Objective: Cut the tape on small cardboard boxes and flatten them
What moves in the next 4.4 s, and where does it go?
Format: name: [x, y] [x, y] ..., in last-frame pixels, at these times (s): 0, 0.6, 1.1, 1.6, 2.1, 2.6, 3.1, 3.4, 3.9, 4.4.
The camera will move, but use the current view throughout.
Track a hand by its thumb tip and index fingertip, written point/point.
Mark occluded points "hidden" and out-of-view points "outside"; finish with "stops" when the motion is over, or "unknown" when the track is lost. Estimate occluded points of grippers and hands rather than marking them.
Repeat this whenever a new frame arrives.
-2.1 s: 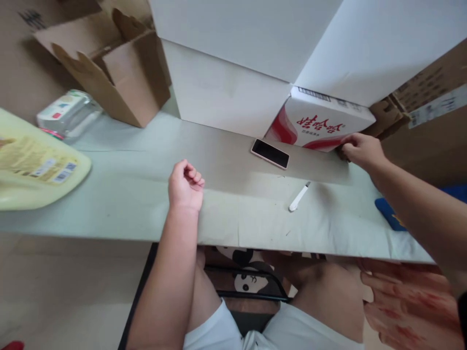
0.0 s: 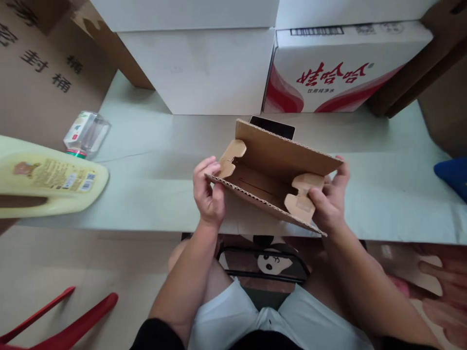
small brown cardboard box: [271, 175] [265, 183] [255, 139] [264, 147] [242, 165] [244, 166] stops
white utility knife: [308, 180] [308, 180] [308, 180] [308, 180] [308, 180] [311, 172] [302, 164] [328, 170] [319, 224] [308, 213]
left hand: [218, 179]/[222, 168] [225, 173]/[234, 160] [197, 157]/[205, 155] [249, 192]/[244, 205] [226, 172]/[222, 153] stops
right hand: [308, 188]/[329, 160] [315, 192]/[305, 187] [287, 203]/[268, 176] [312, 195]/[300, 169] [283, 217]/[270, 198] [299, 188]/[301, 187] [307, 185]/[301, 177] [317, 181]/[318, 171] [315, 227]/[307, 237] [305, 217]/[298, 223]

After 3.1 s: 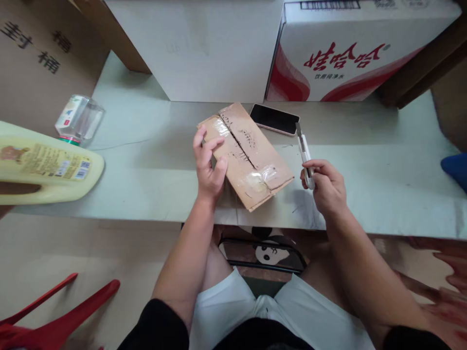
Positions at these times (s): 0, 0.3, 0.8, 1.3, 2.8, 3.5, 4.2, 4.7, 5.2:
small brown cardboard box: [246, 157] [247, 157] [246, 156] [246, 156] [248, 158] [247, 157] [247, 157] [247, 156] [236, 145]
white utility knife: [305, 156] [332, 160] [320, 215] [308, 204] [314, 214] [303, 210] [331, 220] [320, 162] [307, 157]
left hand: [224, 161]/[223, 143] [223, 161]/[223, 143] [224, 161]/[223, 143] [223, 162]/[224, 143] [224, 161]/[225, 143] [223, 161]/[224, 143] [223, 161]/[225, 142] [222, 160]/[222, 143] [188, 143]/[200, 137]
right hand: [310, 177]/[303, 169] [322, 171]/[323, 161] [319, 218]/[311, 228] [308, 208]/[301, 213] [320, 220]/[309, 226] [302, 215]/[297, 222] [328, 226]/[320, 232] [306, 171]/[306, 165] [284, 182]/[284, 174]

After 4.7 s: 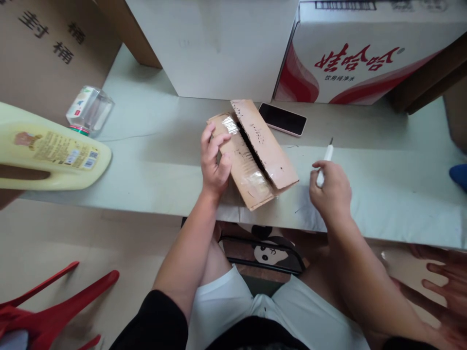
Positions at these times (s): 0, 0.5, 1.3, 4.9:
small brown cardboard box: [254, 154] [242, 142] [261, 145] hidden
white utility knife: [325, 163] [313, 158] stops
left hand: [229, 156]/[230, 139] [196, 138]/[208, 132] [207, 148]/[223, 143] [176, 140]/[190, 145]
right hand: [311, 172]/[311, 166] [288, 182]/[288, 174] [283, 196]/[301, 159] [368, 132]/[360, 132]

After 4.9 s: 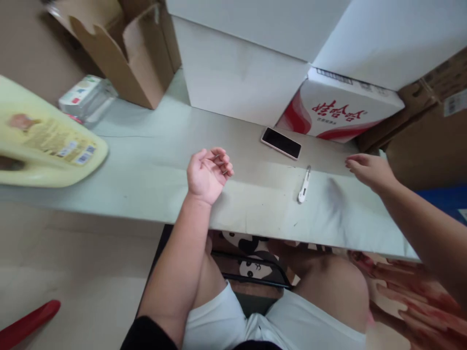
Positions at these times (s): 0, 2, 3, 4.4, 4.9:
small brown cardboard box: [123, 53] [304, 178] [274, 170] [290, 170] [288, 170]
left hand: [205, 147]/[219, 154] [256, 161]/[250, 155] [220, 153]/[230, 148] [274, 188]/[275, 176] [279, 197]/[282, 193]
right hand: [348, 163]/[342, 163] [301, 198]/[297, 182] [322, 198]/[300, 185] [300, 216]/[294, 198] [300, 214]/[295, 203]

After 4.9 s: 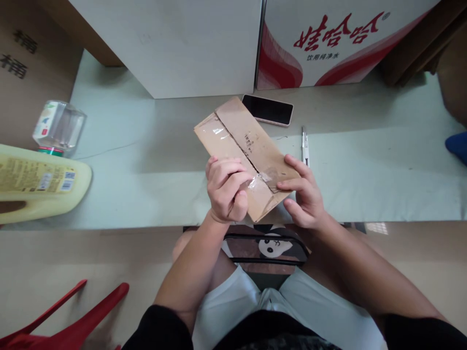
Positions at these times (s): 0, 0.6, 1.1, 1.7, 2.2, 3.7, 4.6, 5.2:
white utility knife: [305, 148] [305, 148] [306, 151] [350, 157] hidden [283, 232] [310, 219] [316, 209]
left hand: [243, 191]/[252, 182] [248, 199]/[264, 180] [249, 199]/[262, 178] [249, 199]/[256, 184] [249, 197]/[253, 184] stops
right hand: [282, 202]/[275, 189] [286, 201]/[278, 188] [300, 167]/[307, 151] [324, 190]/[329, 176] unknown

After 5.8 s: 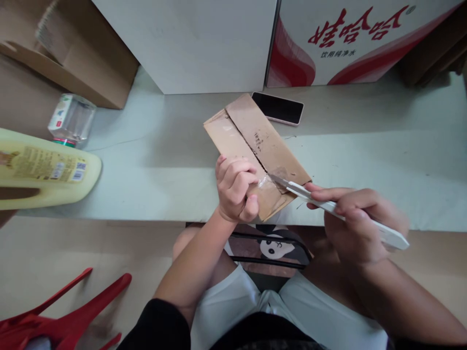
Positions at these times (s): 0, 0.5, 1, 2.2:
small brown cardboard box: [256, 154] [257, 153] [258, 155] [230, 147]
white utility knife: [337, 210] [343, 219] [371, 186] [337, 169]
left hand: [254, 195]/[256, 187] [254, 195]/[257, 186] [254, 196]/[257, 185] [207, 174]/[214, 168]
right hand: [342, 209]/[331, 219] [347, 219]/[332, 226] [340, 183]/[332, 181] [293, 178]/[297, 166]

